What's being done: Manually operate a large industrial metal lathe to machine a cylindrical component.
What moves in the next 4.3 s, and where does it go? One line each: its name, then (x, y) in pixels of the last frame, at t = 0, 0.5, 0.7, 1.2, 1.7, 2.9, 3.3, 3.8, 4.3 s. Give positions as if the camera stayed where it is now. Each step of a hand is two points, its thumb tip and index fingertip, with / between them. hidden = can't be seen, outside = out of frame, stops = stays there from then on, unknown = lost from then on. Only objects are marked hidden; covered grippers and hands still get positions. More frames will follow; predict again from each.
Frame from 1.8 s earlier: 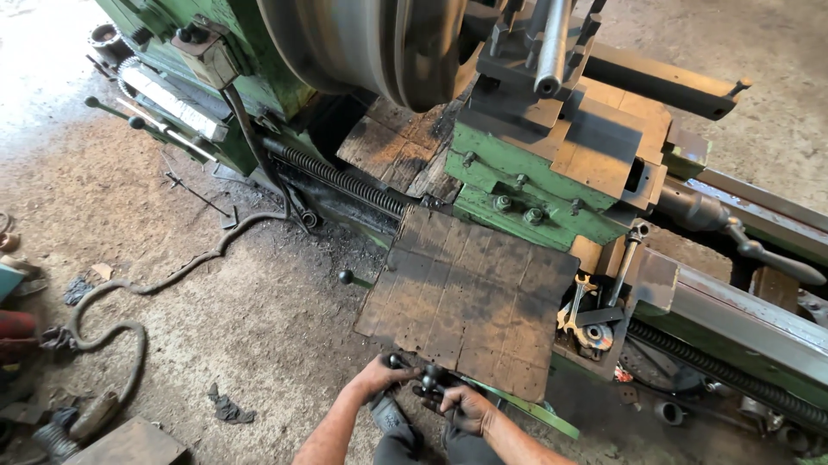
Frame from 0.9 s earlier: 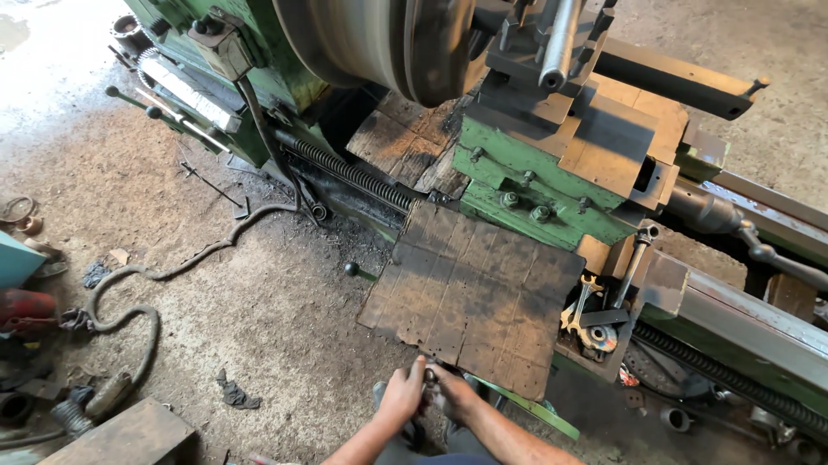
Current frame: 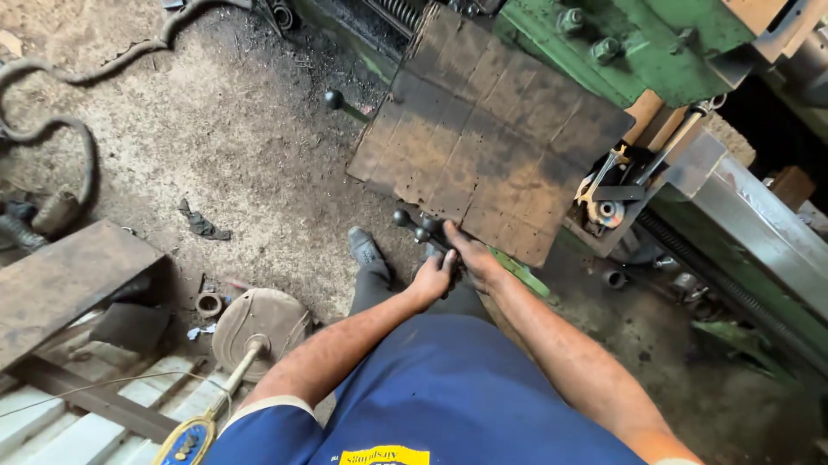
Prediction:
metal ball-ended crank handle: (426, 234) (423, 240) (426, 238) (425, 246) (424, 250) (427, 248) (427, 250) (424, 245) (422, 244)
left hand: (454, 252)/(451, 266) (449, 259)/(449, 264) (447, 263)/(445, 257) (432, 268)/(428, 261) (412, 250)/(409, 234) (428, 239)/(425, 261) (447, 259)/(449, 280) (455, 268)/(455, 279) (443, 272)/(448, 264)
right hand: (452, 224)/(436, 237) (439, 210)/(427, 234) (423, 233)/(426, 243) (412, 226)/(419, 233) (427, 258)/(426, 249) (435, 238)/(427, 243) (430, 242)/(424, 256) (436, 250)/(435, 248) (417, 257)/(434, 246)

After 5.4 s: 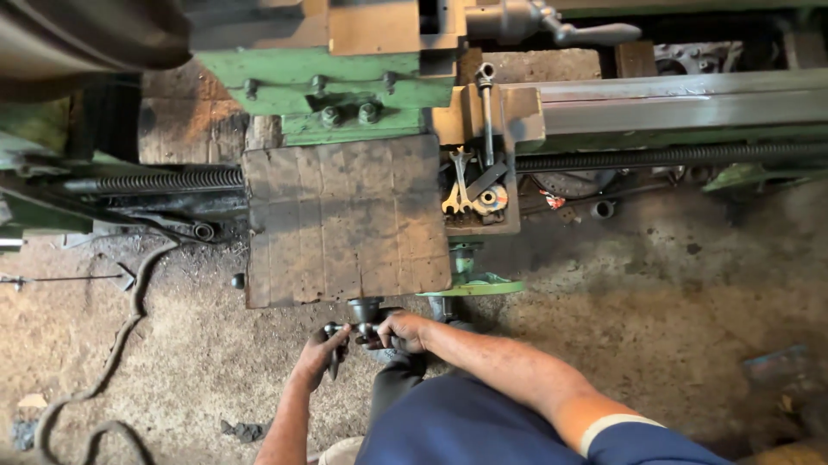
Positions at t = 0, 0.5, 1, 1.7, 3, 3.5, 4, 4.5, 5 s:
metal ball-ended crank handle: (362, 329) (359, 324) (365, 335) (377, 318) (383, 313) (373, 310) (381, 310) stops
left hand: (348, 328)/(346, 335) (352, 324)/(338, 337) (354, 320)/(381, 333) (414, 346)/(415, 329) (377, 303)/(376, 299) (351, 312)/(353, 313) (365, 313)/(351, 322) (382, 308)/(405, 322) (421, 305)/(438, 319)
right hand: (382, 341)/(375, 335) (372, 326)/(377, 324) (363, 318)/(362, 326) (384, 328)/(389, 318) (371, 323)/(373, 321) (398, 321)/(385, 314) (396, 303)/(391, 305) (384, 302)/(387, 317) (400, 308)/(398, 315)

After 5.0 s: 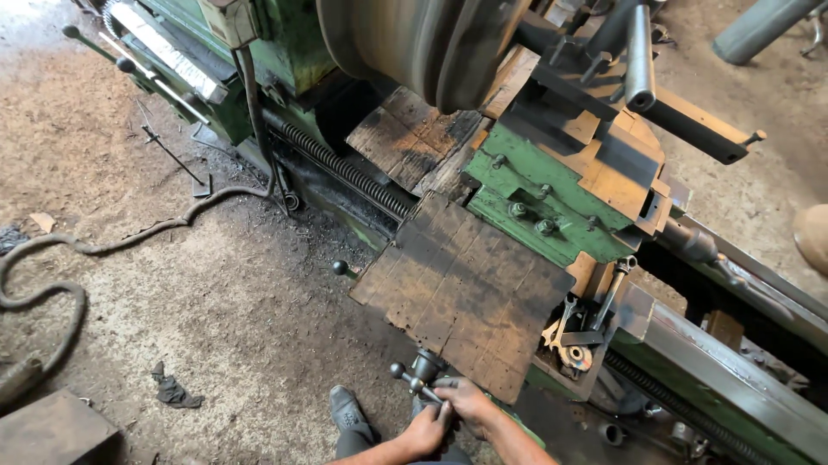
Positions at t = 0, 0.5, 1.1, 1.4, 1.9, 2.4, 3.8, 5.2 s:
left hand: (450, 403)/(454, 426) (446, 428)/(453, 418) (413, 407)/(406, 389) (404, 383)/(400, 378) (417, 376)/(399, 388) (426, 367)/(423, 398) (431, 410)/(428, 406) (430, 384)/(436, 411)
right hand: (437, 392)/(430, 396) (423, 407)/(429, 401) (409, 391)/(412, 390) (427, 405)/(420, 392) (435, 410)/(424, 392) (439, 376)/(428, 386) (411, 385)/(411, 388) (443, 385)/(431, 391)

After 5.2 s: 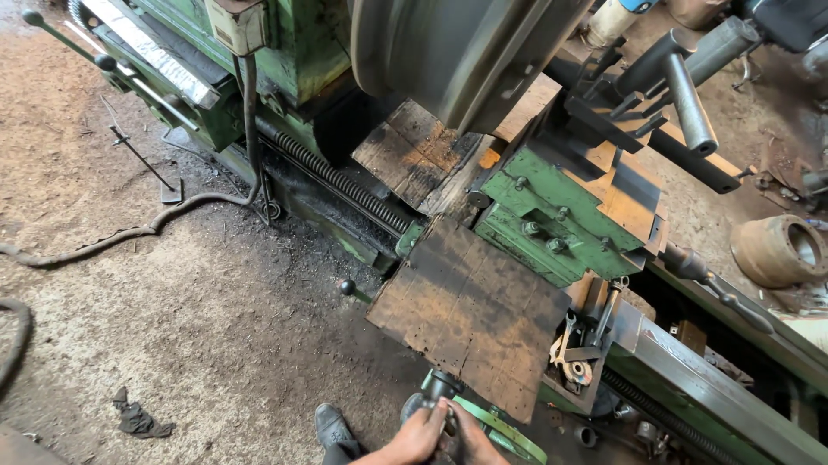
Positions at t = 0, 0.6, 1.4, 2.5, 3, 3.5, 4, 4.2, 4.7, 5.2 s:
metal ball-ended crank handle: (437, 407) (428, 403) (420, 418) (420, 411) (419, 403) (416, 401) (435, 410) (420, 426) (410, 410) (416, 411)
left hand: (443, 402)/(446, 429) (469, 429)/(465, 448) (427, 449)/(422, 431) (411, 401)/(389, 412) (415, 398)/(391, 397) (415, 393)/(397, 400) (424, 403)/(433, 431) (434, 436)/(441, 460) (433, 445)/(434, 443) (419, 425)/(417, 417)
right hand: (449, 402)/(436, 408) (446, 406)/(440, 406) (416, 408)/(413, 407) (441, 438)/(449, 433) (447, 369)/(445, 357) (474, 316)/(477, 315) (456, 409)/(456, 414) (441, 436)/(447, 434) (415, 424)/(422, 406) (417, 398)/(420, 394)

